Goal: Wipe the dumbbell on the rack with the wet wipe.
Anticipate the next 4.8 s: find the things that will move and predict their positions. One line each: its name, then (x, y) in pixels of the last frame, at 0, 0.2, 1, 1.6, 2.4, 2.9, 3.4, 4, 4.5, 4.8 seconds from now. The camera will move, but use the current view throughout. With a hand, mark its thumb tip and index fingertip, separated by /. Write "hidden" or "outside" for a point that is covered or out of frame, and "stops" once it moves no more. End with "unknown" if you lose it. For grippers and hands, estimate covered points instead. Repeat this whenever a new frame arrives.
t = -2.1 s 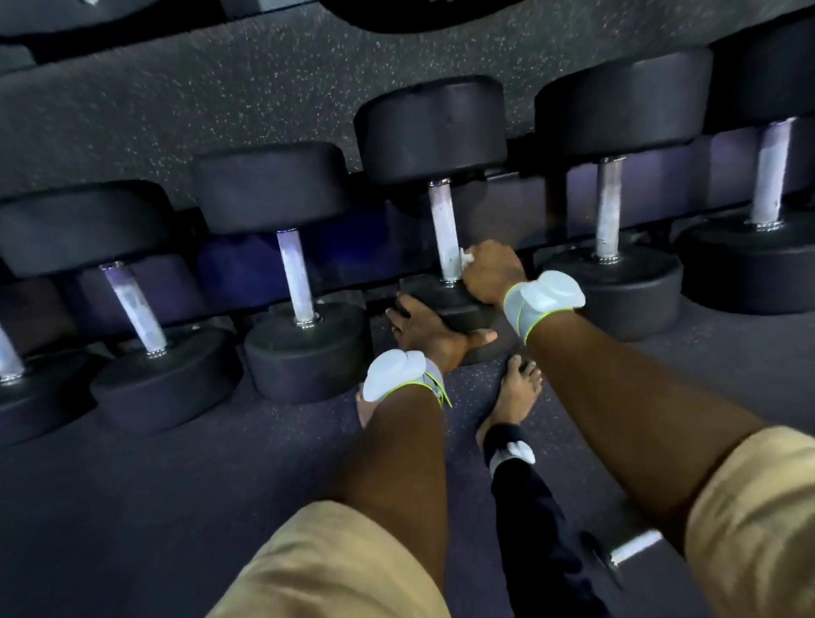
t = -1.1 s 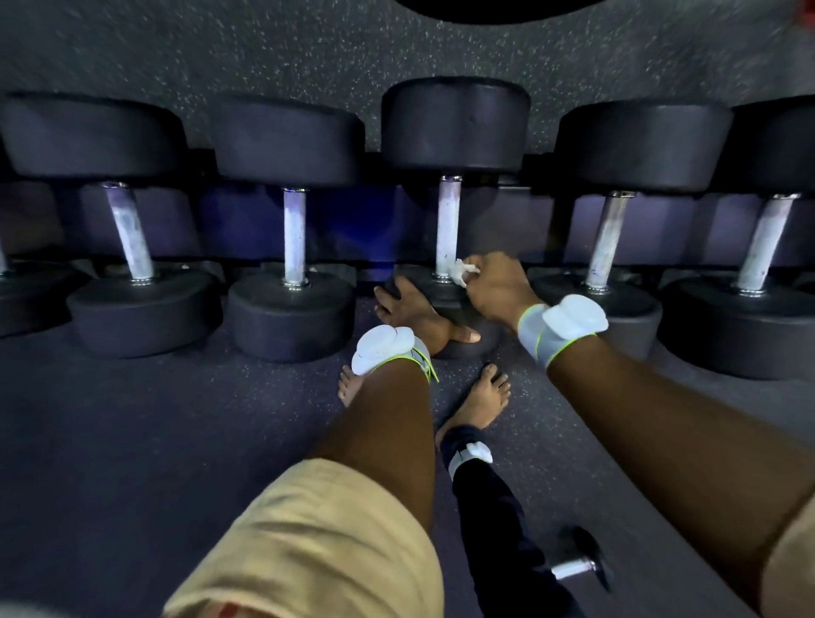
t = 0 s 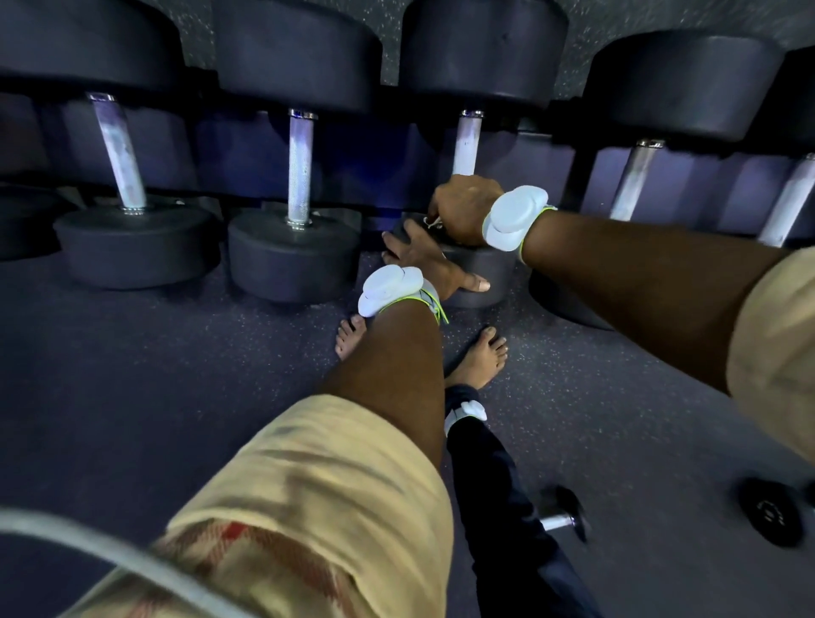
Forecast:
white wet wipe: (433, 223) (433, 226) (442, 225) (456, 227) (477, 190) (479, 187) (479, 198) (480, 191) (477, 197) (475, 203)
right hand: (442, 216)/(443, 219) (446, 212)/(447, 212) (455, 226)/(439, 221) (482, 226)/(445, 223) (470, 198)/(464, 212) (473, 183)/(470, 199) (477, 185)/(472, 201) (480, 196)/(473, 207) (475, 185)/(473, 203) (480, 207)/(474, 195)

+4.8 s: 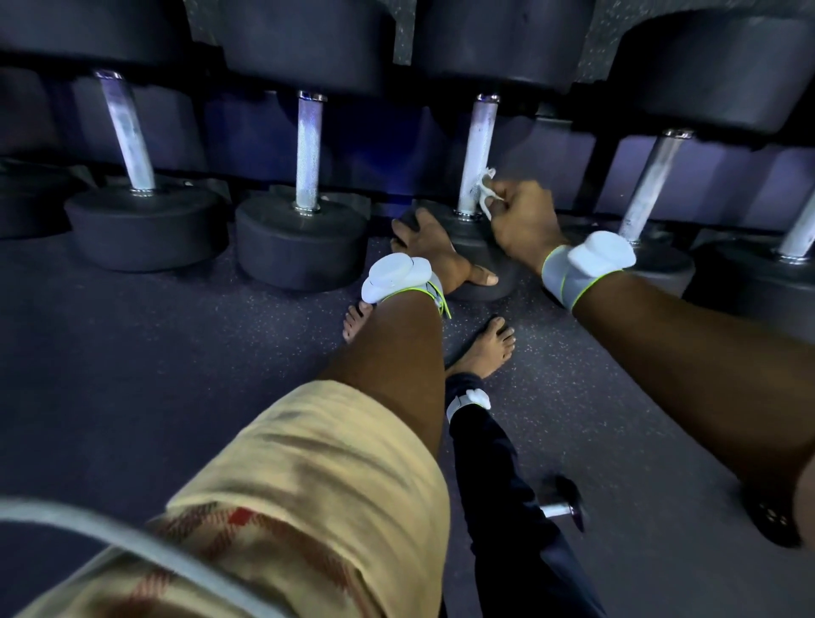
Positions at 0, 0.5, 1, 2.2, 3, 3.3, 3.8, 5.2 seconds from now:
white wet wipe: (486, 192) (487, 172) (468, 200) hidden (465, 132) (469, 140) (495, 124) (492, 185)
right hand: (492, 197)/(486, 185) (486, 192)/(480, 189) (502, 211)/(469, 193) (465, 171)/(469, 175) (483, 152)/(465, 140) (493, 163)/(471, 144) (498, 120)/(503, 136) (487, 176)/(482, 176)

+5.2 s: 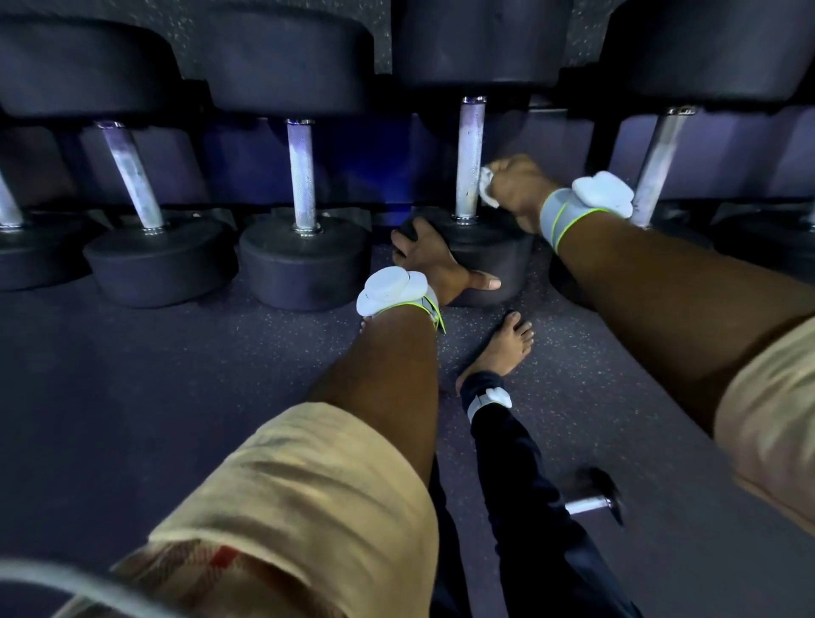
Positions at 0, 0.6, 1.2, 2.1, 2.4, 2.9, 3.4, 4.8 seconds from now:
white wet wipe: (488, 186) (483, 107) (448, 120) (449, 152) (538, 183) (720, 199) (659, 210) (664, 212)
left hand: (501, 285)/(429, 232) (472, 255)/(420, 225) (500, 284)/(424, 226) (500, 280)/(417, 225) (507, 251)/(463, 199) (699, 269)/(597, 233) (688, 290)/(575, 227) (683, 297)/(571, 228)
right hand: (482, 177)/(477, 179) (478, 122)/(475, 117) (478, 140)/(458, 125) (468, 155)/(448, 142) (538, 175)/(536, 174) (730, 184)/(708, 189) (657, 217)/(648, 216) (664, 206)/(652, 220)

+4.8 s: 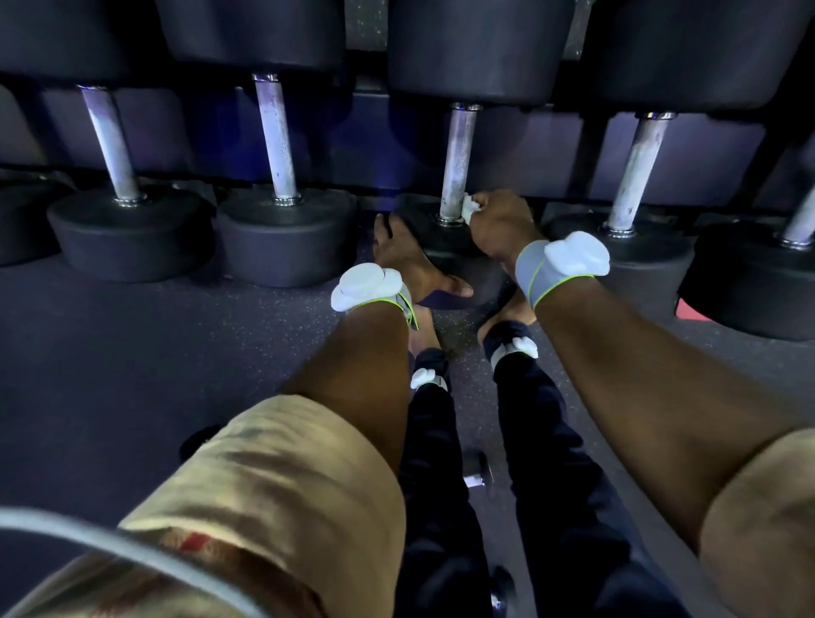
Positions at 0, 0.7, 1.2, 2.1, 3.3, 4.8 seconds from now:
white wet wipe: (470, 208) (469, 207) (465, 217) (421, 222) (432, 176) (447, 193)
right hand: (465, 202)/(464, 215) (463, 206)/(463, 213) (469, 212)/(458, 204) (439, 209)/(448, 212) (454, 180)/(449, 172) (470, 200)/(433, 185)

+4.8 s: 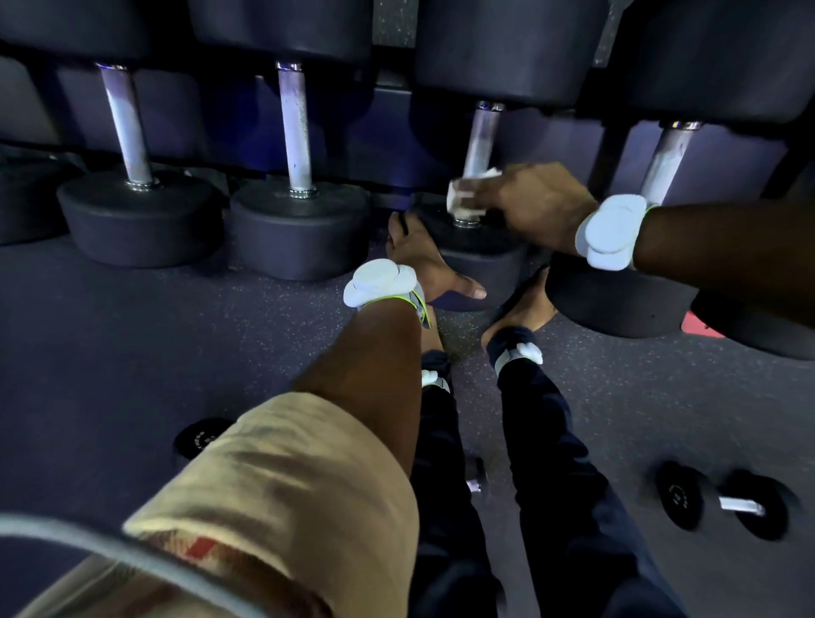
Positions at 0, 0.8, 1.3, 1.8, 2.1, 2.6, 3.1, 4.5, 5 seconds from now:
white wet wipe: (466, 192) (482, 180) (502, 127) (504, 120) (507, 124) (473, 150) (454, 150) (451, 218) (574, 205)
left hand: (483, 294)/(408, 216) (482, 294)/(406, 214) (480, 293)/(406, 213) (482, 293)/(403, 211) (482, 294)/(405, 213) (482, 294)/(409, 215) (482, 294)/(407, 214) (484, 294)/(410, 216) (535, 267)/(500, 220)
right hand: (490, 201)/(452, 184) (479, 183)/(475, 193) (494, 153)/(495, 147) (498, 133)/(495, 134) (501, 138)/(494, 150) (483, 182)/(455, 168) (478, 151)/(478, 151) (475, 228)/(450, 212) (595, 214)/(582, 195)

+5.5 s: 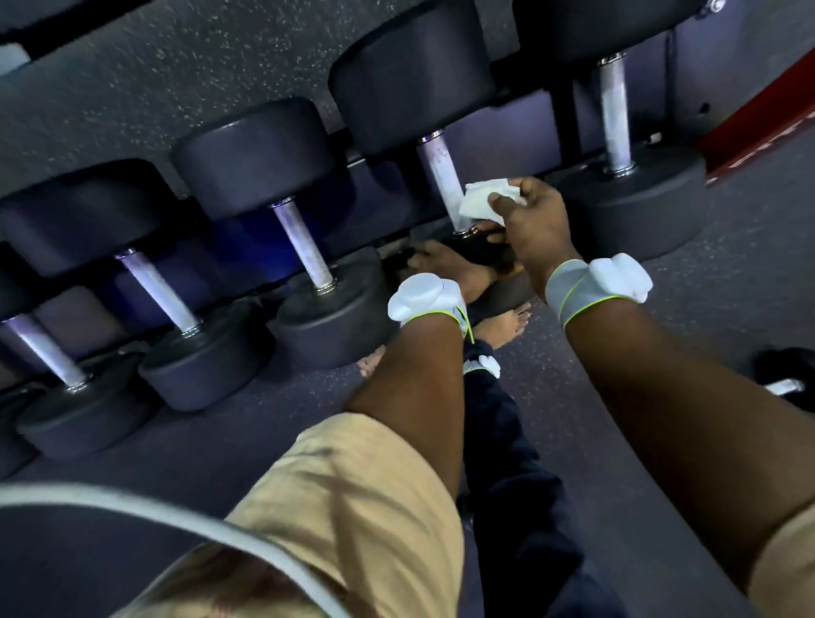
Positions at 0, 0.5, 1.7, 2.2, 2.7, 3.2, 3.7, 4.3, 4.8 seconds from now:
white wet wipe: (486, 200) (482, 188) (473, 213) (476, 214) (445, 239) (448, 237) (451, 233) (487, 207) (464, 194)
right hand: (492, 200)/(491, 192) (484, 192)/(479, 189) (479, 218)/(471, 219) (488, 219)/(474, 219) (451, 228)/(458, 225) (453, 231)/(461, 226) (468, 239)/(454, 241) (499, 201)/(482, 195) (466, 193)/(462, 193)

